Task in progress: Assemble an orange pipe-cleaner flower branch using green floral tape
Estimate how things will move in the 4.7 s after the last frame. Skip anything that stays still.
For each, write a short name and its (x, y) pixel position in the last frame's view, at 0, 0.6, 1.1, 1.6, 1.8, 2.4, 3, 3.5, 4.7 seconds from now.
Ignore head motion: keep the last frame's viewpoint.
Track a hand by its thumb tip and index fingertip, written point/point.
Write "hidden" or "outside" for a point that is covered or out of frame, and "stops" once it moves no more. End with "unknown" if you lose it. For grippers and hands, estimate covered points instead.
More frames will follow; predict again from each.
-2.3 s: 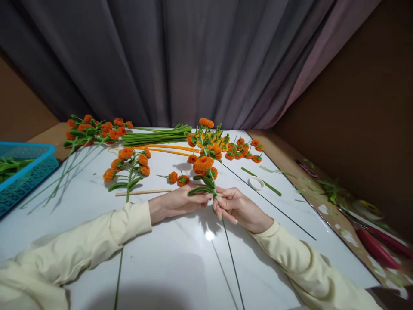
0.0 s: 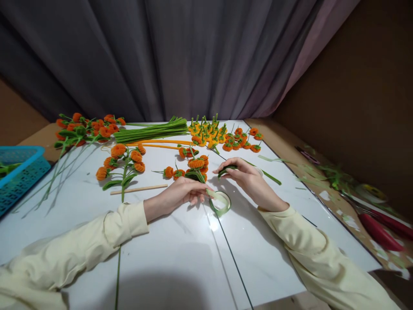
green floral tape roll: (220, 203) (219, 192) (216, 177) stops
green pipe-cleaner leaf: (226, 170) (232, 187) (228, 185) (228, 186) (227, 185) (243, 167) (222, 167) (218, 174) (215, 176)
right hand: (229, 170)/(226, 167) (225, 189)/(220, 189) (210, 192)/(205, 182) (208, 190)/(214, 193) (206, 186)/(213, 191) (231, 170)/(227, 164) (213, 171)/(215, 170) (213, 180)/(214, 177) (210, 180)/(209, 178)

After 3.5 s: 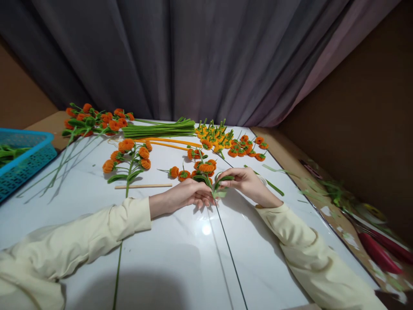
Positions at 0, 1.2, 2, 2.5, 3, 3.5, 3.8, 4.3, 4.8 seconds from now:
green pipe-cleaner leaf: (225, 179) (222, 181) (219, 176) stops
left hand: (213, 190)/(216, 201) (219, 188)/(216, 200) (219, 184)/(213, 195) (220, 186)/(208, 193) (220, 185)/(207, 194) (218, 187)/(207, 195) (218, 188)/(209, 196) (218, 188)/(210, 195) (220, 187)/(207, 193)
right hand: (220, 184)/(220, 182) (217, 184)/(215, 182) (217, 180)/(214, 175) (217, 180)/(213, 174) (214, 194)/(219, 192) (213, 194)/(216, 196) (215, 192)/(215, 197) (215, 191)/(217, 196) (214, 190)/(217, 187)

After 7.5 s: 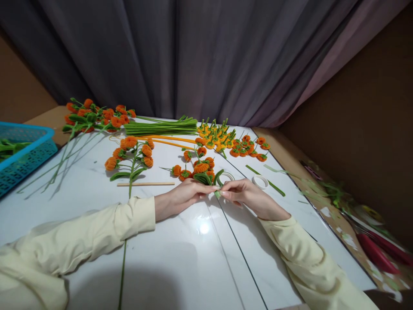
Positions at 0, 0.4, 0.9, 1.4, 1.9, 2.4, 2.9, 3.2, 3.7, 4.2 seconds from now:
orange pipe-cleaner flower branch: (204, 171) (202, 170) (209, 169) (210, 173) (217, 167) (215, 172) (211, 171) (208, 172) (216, 169) (218, 169)
green floral tape roll: (226, 179) (226, 179) (221, 193) (214, 211) hidden hidden hidden hidden hidden hidden
green pipe-cleaner leaf: (218, 175) (214, 172) (220, 178) (219, 185) (219, 178) (207, 186) hidden hidden hidden (238, 189)
left hand: (221, 190)/(217, 191) (219, 186)/(218, 191) (223, 191)/(216, 202) (226, 200)/(226, 201) (208, 196)/(214, 182) (217, 163)/(197, 178) (224, 186)/(211, 205) (222, 192)/(210, 202) (226, 196)/(216, 204) (229, 201)/(215, 208)
right hand: (219, 194)/(222, 199) (218, 191)/(220, 197) (220, 199)/(215, 204) (222, 208)/(221, 217) (227, 194)/(227, 200) (218, 198)/(223, 212) (213, 198)/(219, 214) (210, 204)/(219, 214) (221, 207)/(218, 216) (224, 212)/(220, 222)

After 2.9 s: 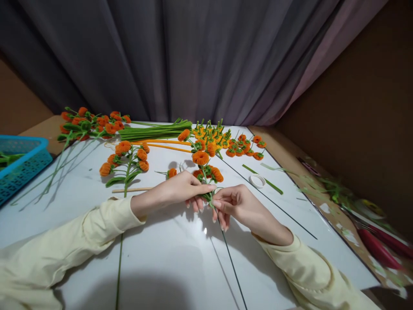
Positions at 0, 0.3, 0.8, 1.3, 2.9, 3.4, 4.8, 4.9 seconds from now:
orange pipe-cleaner flower branch: (205, 172) (202, 174) (209, 170) (210, 170) (209, 167) (215, 158) stops
green floral tape roll: hidden hidden hidden hidden (215, 217) (232, 208) (217, 202) (222, 208)
green pipe-cleaner leaf: hidden hidden hidden (231, 189) (234, 180) (231, 171) (234, 179) (234, 179)
left hand: (218, 187)/(206, 207) (217, 193)/(205, 204) (220, 197)/(210, 205) (222, 201)/(209, 209) (221, 194)/(211, 187) (225, 182)/(217, 190) (224, 189)/(221, 190) (226, 191)/(223, 189)
right hand: (207, 200)/(214, 215) (204, 206)/(214, 216) (215, 209)/(213, 218) (217, 213)/(215, 224) (222, 208)/(226, 218) (218, 184)/(220, 195) (215, 194)/(214, 201) (215, 193)/(215, 201)

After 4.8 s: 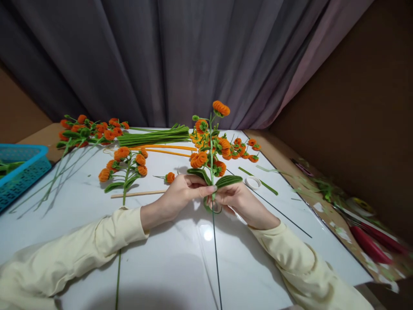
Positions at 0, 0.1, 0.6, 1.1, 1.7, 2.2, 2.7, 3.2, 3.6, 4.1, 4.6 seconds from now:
green floral tape roll: (213, 204) (217, 209) (216, 204) (237, 206) (230, 245) (201, 232) (208, 238) (223, 239) (203, 234) (216, 223) (246, 238)
right hand: (211, 196)/(211, 203) (211, 195)/(212, 203) (213, 197)/(209, 193) (239, 204)/(230, 194) (236, 247)/(236, 228) (209, 213)/(214, 209) (207, 227)/(202, 231) (214, 220)/(209, 220) (206, 220)/(205, 211) (220, 232)/(207, 227) (241, 246)/(236, 236)

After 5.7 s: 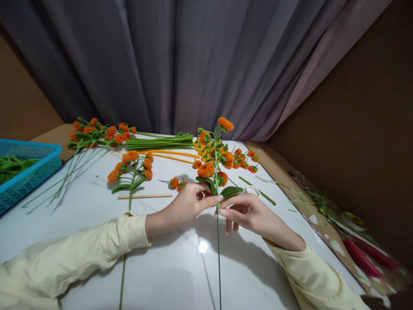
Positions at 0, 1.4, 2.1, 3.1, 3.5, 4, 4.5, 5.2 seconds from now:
orange pipe-cleaner flower branch: (216, 173) (226, 169) (218, 164) (219, 166) (236, 159) (221, 159) (222, 159) (228, 165)
green floral tape roll: hidden (216, 233) (223, 223) (211, 233) (231, 207) (228, 216) (226, 226) (222, 243)
green pipe-cleaner leaf: (232, 191) (240, 199) (231, 184) (239, 187) (236, 168) (233, 178) (239, 177) (243, 188)
left hand: (222, 197)/(218, 205) (233, 200)/(226, 216) (218, 188)/(215, 195) (232, 203)/(223, 194) (223, 188)/(212, 200) (230, 188)/(221, 202) (227, 189)/(213, 211) (236, 200)/(218, 227)
right hand: (215, 215)/(219, 219) (224, 212)/(221, 227) (214, 206)/(215, 218) (216, 214)/(213, 228) (231, 193)/(226, 204) (218, 196)/(219, 218) (217, 203)/(211, 213) (218, 216)/(209, 228)

